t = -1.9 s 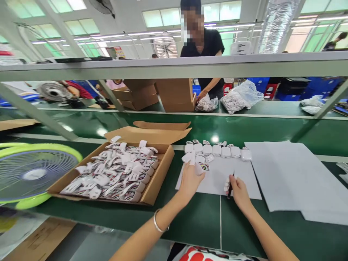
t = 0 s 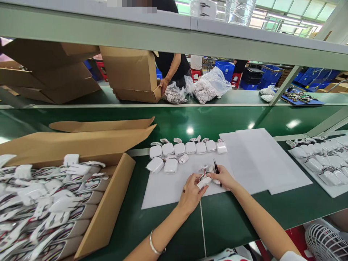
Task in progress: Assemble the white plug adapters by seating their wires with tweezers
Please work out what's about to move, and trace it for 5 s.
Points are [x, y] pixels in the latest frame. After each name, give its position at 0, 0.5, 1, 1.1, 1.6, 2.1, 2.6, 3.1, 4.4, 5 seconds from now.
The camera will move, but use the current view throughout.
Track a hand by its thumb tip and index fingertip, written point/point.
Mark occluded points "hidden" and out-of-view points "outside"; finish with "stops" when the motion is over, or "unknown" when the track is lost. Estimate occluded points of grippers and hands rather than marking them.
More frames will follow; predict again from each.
black tweezers: [216, 169] [216, 169] [222, 168] [219, 169] [215, 171] [216, 170] [219, 171] [215, 176] [215, 167] [217, 167]
small white plastic plug piece: [215, 179] [215, 179] [223, 171] [224, 166] [219, 166] [218, 167] [222, 168] [218, 171] [219, 162] [219, 165]
right hand: [207, 174]/[209, 173] [207, 174]/[209, 175] [223, 162]/[217, 166] [220, 165]/[215, 171] [214, 167]/[213, 173] [213, 168]/[210, 172] [218, 172]/[215, 175] [216, 173]/[213, 178] [214, 161]/[218, 171] [214, 163]/[214, 172]

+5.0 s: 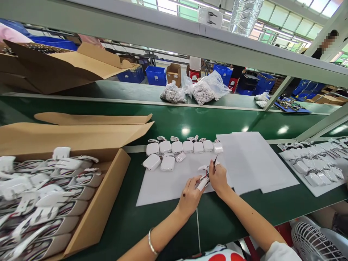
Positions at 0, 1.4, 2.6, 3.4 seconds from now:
left hand: [202, 185]/[207, 179] [204, 182]/[206, 178] [203, 183]/[206, 178] [203, 184]/[204, 172]

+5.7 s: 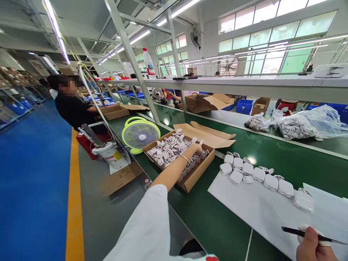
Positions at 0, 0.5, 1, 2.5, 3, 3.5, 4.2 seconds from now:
black tweezers: hidden [305, 233] [309, 235] [303, 231] [305, 238] [299, 233] [294, 230]
white foam sheet: [331, 221] [331, 221] [331, 221] [331, 221] [331, 221] [331, 221] outside

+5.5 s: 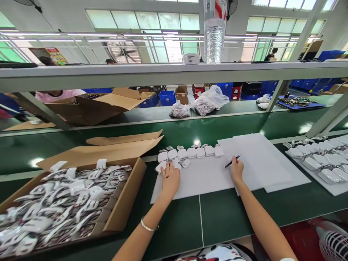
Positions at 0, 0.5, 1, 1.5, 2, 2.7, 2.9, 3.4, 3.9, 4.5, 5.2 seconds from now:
white plug adapter with wires: [175, 167] [175, 178] [193, 172] [197, 167] [198, 171] [197, 172] [198, 173] stops
black tweezers: [232, 162] [242, 159] [205, 176] [212, 172] [214, 171] [210, 167] stops
small white plastic plug piece: hidden hidden [202, 174] [207, 170] [209, 168] [206, 167] [207, 169] [208, 170] [208, 170] [208, 171] [210, 173]
white foam sheet: [249, 161] [264, 162] [260, 163] stops
left hand: [178, 171]/[177, 171] [177, 185]/[174, 173] [194, 175]/[192, 169] [202, 172]/[198, 165] [201, 175]/[200, 168] [202, 176]/[200, 166] [203, 176]/[202, 171] [203, 177]/[203, 172] [204, 177]/[203, 171] [202, 176]/[202, 173] [203, 177]/[203, 175]
right hand: [234, 155]/[232, 163] [245, 153]/[244, 160] [205, 166]/[206, 176] [207, 168]/[208, 177] [212, 165]/[211, 174] [203, 168]/[206, 168] [205, 166]/[206, 167] [207, 170]/[206, 170] [206, 169]/[207, 168] [204, 170]/[206, 169] [203, 166]/[207, 170]

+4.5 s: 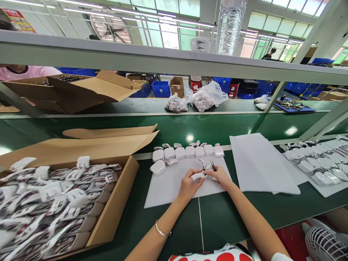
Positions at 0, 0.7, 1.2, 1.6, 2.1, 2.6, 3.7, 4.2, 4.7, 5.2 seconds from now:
black tweezers: [214, 167] [213, 167] [213, 167] [218, 169] [215, 162] [211, 164] [206, 167] [209, 166] stops
small white plastic plug piece: [209, 173] [211, 174] [211, 175] [216, 162] [219, 161] [218, 160] [209, 164] [215, 163] [217, 160] [214, 162]
right hand: [205, 172]/[207, 170] [205, 168]/[207, 171] [204, 168]/[207, 170] [220, 157]/[215, 161] [210, 160]/[211, 163] [212, 161]/[212, 168] [205, 164]/[205, 172] [209, 162]/[208, 167] [213, 158]/[214, 169] [210, 162]/[211, 170]

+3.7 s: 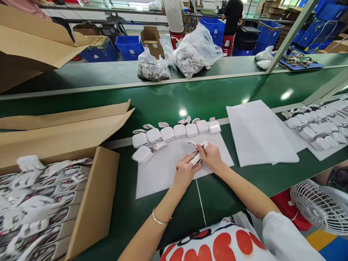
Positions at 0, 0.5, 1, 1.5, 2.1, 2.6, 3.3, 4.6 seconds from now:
black tweezers: [201, 149] [204, 149] [207, 146] [205, 148] [209, 146] [206, 149] [209, 149] [204, 150]
small white plastic plug piece: [204, 145] [211, 144] [213, 140] [210, 144] [216, 142] [210, 145] [213, 142] [207, 146]
right hand: [199, 146]/[200, 153] [204, 144]/[203, 150] [208, 138]/[211, 150] [204, 144]/[207, 152] [208, 143]/[209, 150] [204, 146]/[204, 152] [208, 143]/[206, 141] [202, 147]/[202, 152]

